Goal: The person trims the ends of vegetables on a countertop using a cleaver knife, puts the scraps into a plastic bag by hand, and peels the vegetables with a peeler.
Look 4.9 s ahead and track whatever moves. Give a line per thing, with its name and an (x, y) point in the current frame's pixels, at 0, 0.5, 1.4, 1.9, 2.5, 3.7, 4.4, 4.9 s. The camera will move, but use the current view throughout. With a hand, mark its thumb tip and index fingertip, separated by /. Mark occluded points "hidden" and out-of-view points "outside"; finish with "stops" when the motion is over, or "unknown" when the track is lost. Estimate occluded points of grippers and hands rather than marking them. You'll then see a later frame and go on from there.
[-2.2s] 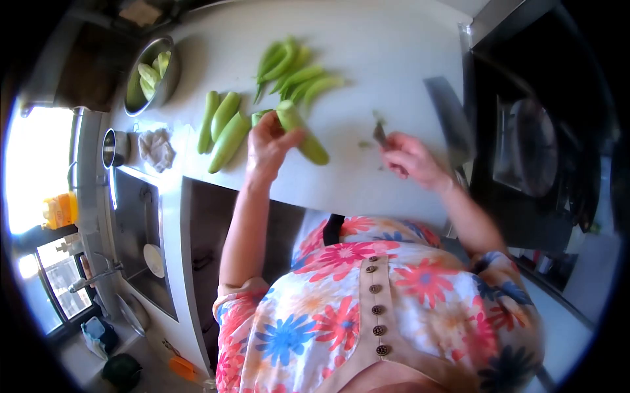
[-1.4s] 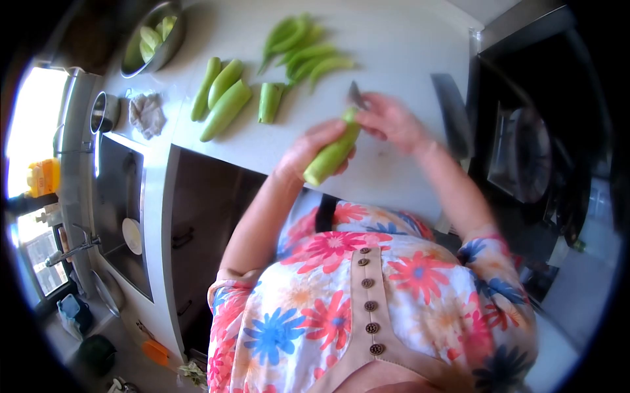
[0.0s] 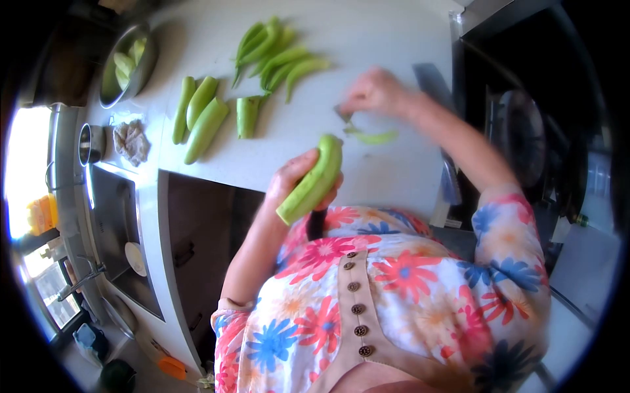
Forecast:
long pale green gourd piece: (314, 182) (302, 149) (321, 140) (324, 150) (324, 173) (321, 147) (331, 143) (332, 149)
small metal peeler: (345, 113) (352, 103) (339, 166) (333, 179) (349, 107) (361, 99) (352, 95) (359, 99)
left hand: (306, 146)/(331, 146) (288, 121)/(307, 114) (305, 113)/(324, 116) (312, 123)/(328, 125) (319, 137)/(344, 140) (311, 115)/(336, 120) (318, 112)/(345, 117) (326, 118)/(350, 121)
right hand: (341, 112)/(359, 106) (351, 119)/(369, 104) (335, 157)/(360, 148) (329, 173)/(351, 152) (345, 108)/(368, 98) (365, 98)/(361, 93) (358, 100)/(355, 92) (367, 97)/(366, 95)

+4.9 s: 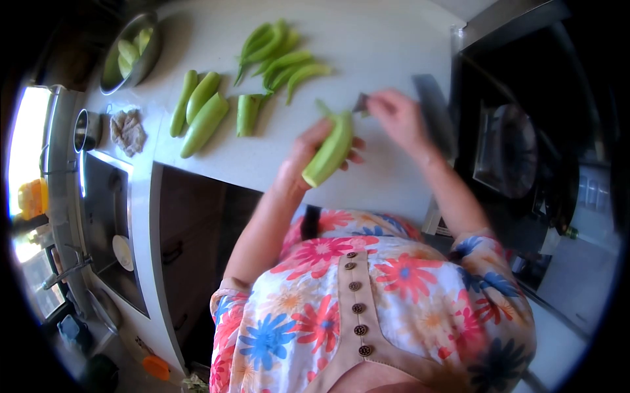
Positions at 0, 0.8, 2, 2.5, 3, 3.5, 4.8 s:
long pale green gourd piece: (332, 150) (329, 170) (328, 171) (316, 144) (327, 168) (313, 147) (307, 140)
small metal peeler: (361, 103) (347, 138) (354, 116) (331, 166) (341, 139) (344, 138) (325, 168)
left hand: (328, 120)/(350, 125) (328, 128)/(341, 133) (323, 133)/(347, 144) (303, 113)/(321, 117) (318, 124)/(338, 130) (301, 117)/(324, 123) (295, 109)/(314, 114)
right hand: (369, 102)/(368, 100) (341, 138)/(357, 128) (349, 111)/(361, 110) (325, 160)/(351, 149) (333, 140)/(349, 128) (340, 132)/(365, 124) (322, 163)/(346, 147)

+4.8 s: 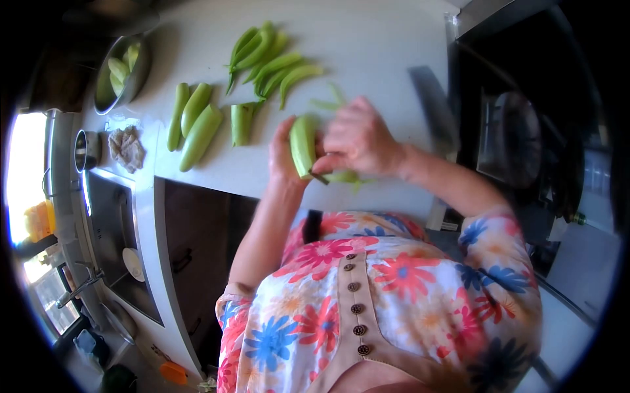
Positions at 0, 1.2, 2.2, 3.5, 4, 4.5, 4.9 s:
long pale green gourd piece: (302, 146) (305, 142) (306, 145) (301, 142) (312, 142) (311, 160) (309, 141)
small metal peeler: (320, 176) (322, 174) (329, 163) (339, 116) (323, 165) (353, 101) (327, 165)
left hand: (287, 116)/(307, 119) (293, 114)/(313, 110) (292, 116)/(315, 122) (285, 114)/(309, 122) (298, 117)/(316, 114) (301, 129)/(322, 134) (292, 114)/(313, 113)
right hand: (317, 172)/(340, 152) (316, 170)/(338, 149) (327, 155)/(349, 142) (340, 128)/(356, 107) (315, 162)/(340, 146) (349, 98)/(371, 94) (320, 161)/(345, 148)

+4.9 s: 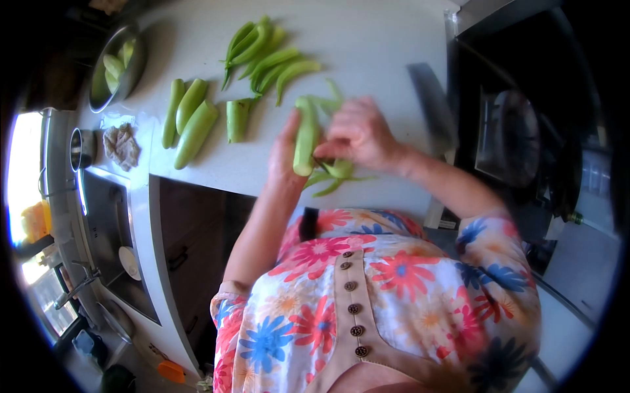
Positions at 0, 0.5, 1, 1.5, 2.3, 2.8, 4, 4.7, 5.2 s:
long pale green gourd piece: (306, 138) (313, 159) (308, 150) (314, 160) (312, 154) (310, 178) (313, 186) (294, 160) (296, 155)
small metal peeler: (324, 162) (322, 165) (320, 169) hidden hidden hidden hidden (359, 133) (372, 128)
left hand: (289, 110)/(310, 109) (302, 125)/(321, 132) (297, 122)/(316, 127) (304, 129)/(326, 132) (303, 120)/(320, 122) (316, 154)/(317, 134) (319, 163)/(322, 140) (285, 134)/(299, 129) (305, 136)/(314, 129)
right hand: (317, 159)/(343, 146) (322, 132)/(347, 123) (317, 165)/(344, 148) (333, 99)/(357, 98) (322, 120)/(349, 112) (331, 102)/(348, 100) (332, 115)/(360, 108) (359, 134)/(368, 128) (439, 174)/(449, 145)

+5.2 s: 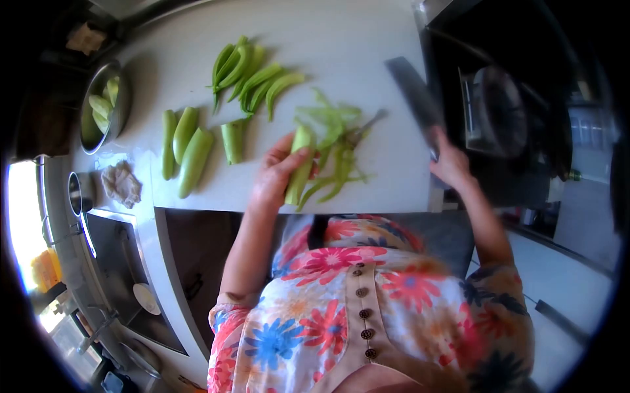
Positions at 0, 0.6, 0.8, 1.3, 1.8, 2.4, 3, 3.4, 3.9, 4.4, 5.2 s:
long pale green gourd piece: (299, 165) (296, 206) (299, 202) (287, 148) (260, 152) stops
short pale green gourd piece: (232, 142) (232, 142) (232, 142) (232, 142) (239, 130) (253, 128) (295, 145) (295, 158) (308, 169) (299, 147) (306, 157)
small metal peeler: (363, 129) (363, 129) (363, 129) (363, 129) (363, 129) (353, 131) (328, 154) (321, 166) hidden hidden hidden
steel cleaver knife: (414, 95) (263, 167) (272, 160) (328, 89) (385, 63) stops
left hand: (304, 146)/(310, 138) (301, 171)/(302, 160) (308, 175)/(307, 165) (294, 157)/(282, 132) (239, 131)/(222, 112) (228, 135)/(228, 118) (281, 132)/(317, 134) (296, 130)/(318, 138) (301, 141)/(324, 150) (288, 130)/(313, 130) (289, 135)/(316, 143)
right hand: (434, 160)/(438, 130) (353, 195)/(341, 168) (352, 187)/(344, 162) (385, 155)/(386, 130) (411, 108)/(418, 93) (366, 130)/(359, 125) (337, 152)/(337, 146) (318, 158)/(336, 147) (316, 150)/(341, 141) (330, 138)/(353, 135) (335, 116)/(355, 116)

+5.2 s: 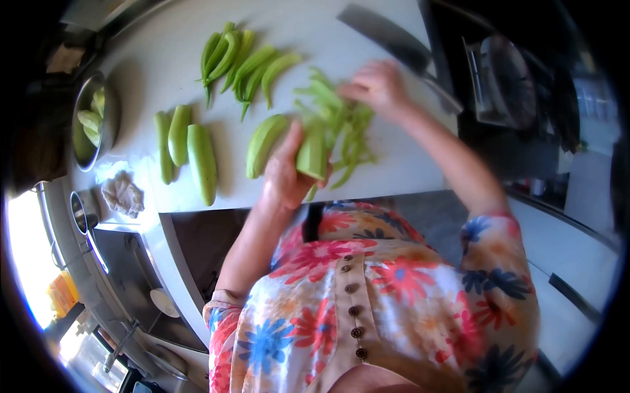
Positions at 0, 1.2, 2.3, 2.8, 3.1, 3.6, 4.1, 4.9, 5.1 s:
short pale green gourd piece: (313, 150) (311, 132) (310, 131) (318, 151) (311, 136) (329, 157) (312, 136) (313, 137) (310, 123)
left hand: (290, 122)/(320, 127) (291, 110)/(319, 113) (294, 110)/(313, 110) (299, 124)/(331, 129) (296, 113)/(315, 112) (312, 127)/(339, 130) (299, 115)/(313, 115) (295, 116)/(323, 111) (300, 111)/(308, 107)
right hand: (338, 96)/(360, 94) (328, 126)/(352, 119) (313, 147)/(342, 134) (341, 97)/(363, 99) (323, 147)/(347, 136) (337, 102)/(360, 100) (322, 146)/(349, 136) (331, 127)/(357, 124) (319, 139)/(348, 132)

